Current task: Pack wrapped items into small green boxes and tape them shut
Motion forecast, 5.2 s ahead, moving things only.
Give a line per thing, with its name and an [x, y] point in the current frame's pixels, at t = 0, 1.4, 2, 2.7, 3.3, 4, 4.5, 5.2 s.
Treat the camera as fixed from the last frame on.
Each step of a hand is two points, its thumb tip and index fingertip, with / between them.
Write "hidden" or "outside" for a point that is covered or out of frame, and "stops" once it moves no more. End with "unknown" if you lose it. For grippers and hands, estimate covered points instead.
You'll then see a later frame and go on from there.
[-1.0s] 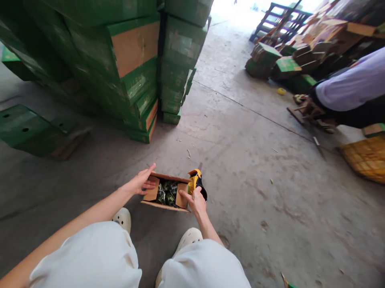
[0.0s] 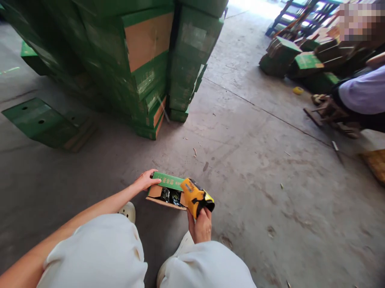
yellow tape dispenser: [196, 198] [185, 170] [187, 171] [182, 174] [188, 178] [179, 180] [176, 182] [172, 185]
left hand: [160, 181]/[158, 172] [168, 190]/[172, 182] [170, 205]/[176, 181] [169, 204]/[175, 185] stops
right hand: [190, 210]/[194, 202] [184, 184]/[185, 178] [186, 185]/[187, 178] [181, 188]/[184, 179] [192, 180]/[190, 182] [180, 180]/[184, 188] unknown

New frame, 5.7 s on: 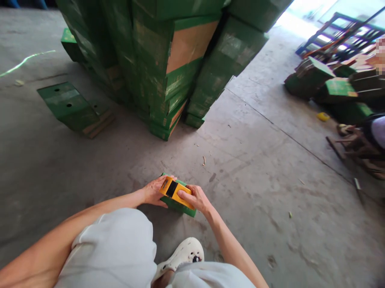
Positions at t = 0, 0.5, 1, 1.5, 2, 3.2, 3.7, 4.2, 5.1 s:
small green cardboard box: [177, 199] [172, 194] [172, 194] [172, 194] [172, 194] [173, 193] [176, 192] [175, 191] [174, 189]
yellow tape dispenser: [177, 192] [175, 191] [174, 191] [186, 198] [183, 197] [183, 198] [183, 196] [174, 184] [184, 195]
left hand: [167, 207]/[175, 186] [165, 179]/[165, 183] [166, 180]/[164, 183] [145, 169]/[144, 172] [148, 172]/[147, 175] [160, 205]/[170, 175] [161, 202]/[172, 176] unknown
right hand: [178, 192]/[186, 198] [175, 190]/[184, 197] [174, 189]/[185, 196] [185, 195]/[198, 202] [181, 194]/[196, 200] [182, 193]/[196, 201] [180, 194]/[196, 201] [168, 180]/[186, 189] [180, 191]/[197, 198]

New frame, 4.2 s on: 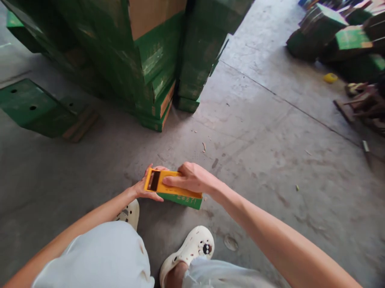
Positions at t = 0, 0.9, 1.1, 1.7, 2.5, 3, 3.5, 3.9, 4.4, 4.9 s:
small green cardboard box: [173, 190] [172, 188] [172, 187] [172, 187] [179, 189] [180, 189] [181, 190] [177, 194] [179, 195] [174, 196]
yellow tape dispenser: [170, 182] [183, 192] [183, 192] [187, 194] [187, 192] [205, 197] [201, 194] [198, 203] [218, 212] [211, 209]
right hand: [162, 180]/[184, 186] [178, 189]/[199, 193] [178, 188]/[198, 193] [182, 191]/[200, 196] [183, 188]/[195, 192] [200, 195]/[212, 199] [197, 192]/[206, 190] [196, 200]/[206, 202] [212, 208]/[224, 213] [211, 205]/[219, 207]

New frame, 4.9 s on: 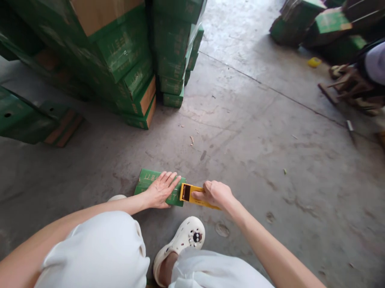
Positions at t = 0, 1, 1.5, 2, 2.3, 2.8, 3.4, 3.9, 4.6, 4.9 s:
small green cardboard box: [159, 187] [159, 188] [162, 181] [163, 178] [163, 178] [163, 178] [163, 182] [162, 179] [158, 175] [153, 170]
yellow tape dispenser: [197, 195] [196, 193] [207, 203] [183, 197] [176, 195] [185, 210] [184, 202] [182, 201] [191, 213] [171, 188]
left hand: [170, 204]/[179, 177] [173, 205]/[183, 180] [163, 192]/[166, 166] [166, 180]/[168, 184] [165, 177]/[162, 179] [154, 163]/[152, 165] [153, 166]/[154, 160] [160, 202]/[165, 174] [153, 192]/[160, 166] [143, 175]/[146, 154]
right hand: [196, 192]/[204, 193] [191, 193]/[194, 192] [205, 197]/[211, 209] [184, 196]/[190, 205] [177, 194]/[189, 202] [187, 208]/[198, 218] [183, 200]/[192, 210] [181, 198]/[190, 209] [190, 208]/[198, 219] [169, 185]/[176, 195]

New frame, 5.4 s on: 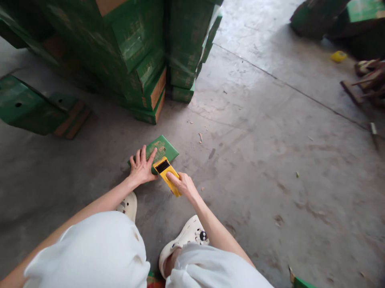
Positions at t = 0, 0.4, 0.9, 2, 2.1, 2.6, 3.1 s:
small green cardboard box: [155, 157] [167, 179] [166, 178] [159, 165] [158, 165] [156, 167] [146, 155]
yellow tape dispenser: [168, 175] [190, 203] [200, 219] [174, 188] [187, 200] [188, 203] [164, 175]
left hand: [158, 176]/[156, 150] [166, 194]/[165, 162] [162, 187]/[162, 161] [157, 182]/[156, 154] [156, 181]/[153, 154] [151, 176]/[148, 150] [145, 170]/[145, 147]
right hand: [168, 173]/[175, 184] [188, 199]/[198, 213] [198, 213]/[206, 227] [176, 187]/[184, 199] [186, 198]/[195, 211] [185, 199]/[193, 211] [161, 171]/[168, 181]

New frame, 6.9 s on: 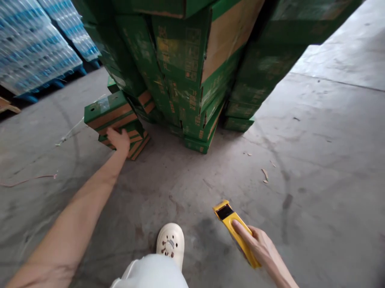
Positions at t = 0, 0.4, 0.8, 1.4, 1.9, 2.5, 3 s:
small green cardboard box: [111, 114] [109, 115] [120, 124] hidden hidden hidden hidden
yellow tape dispenser: [237, 232] [236, 227] [291, 260] outside outside outside outside
left hand: [142, 125]/[138, 126] [110, 130]/[97, 114] [197, 224]/[201, 206] outside outside/[271, 283] outside outside
right hand: [233, 220]/[244, 240] [234, 218]/[243, 237] [299, 256]/[288, 269] outside outside outside outside

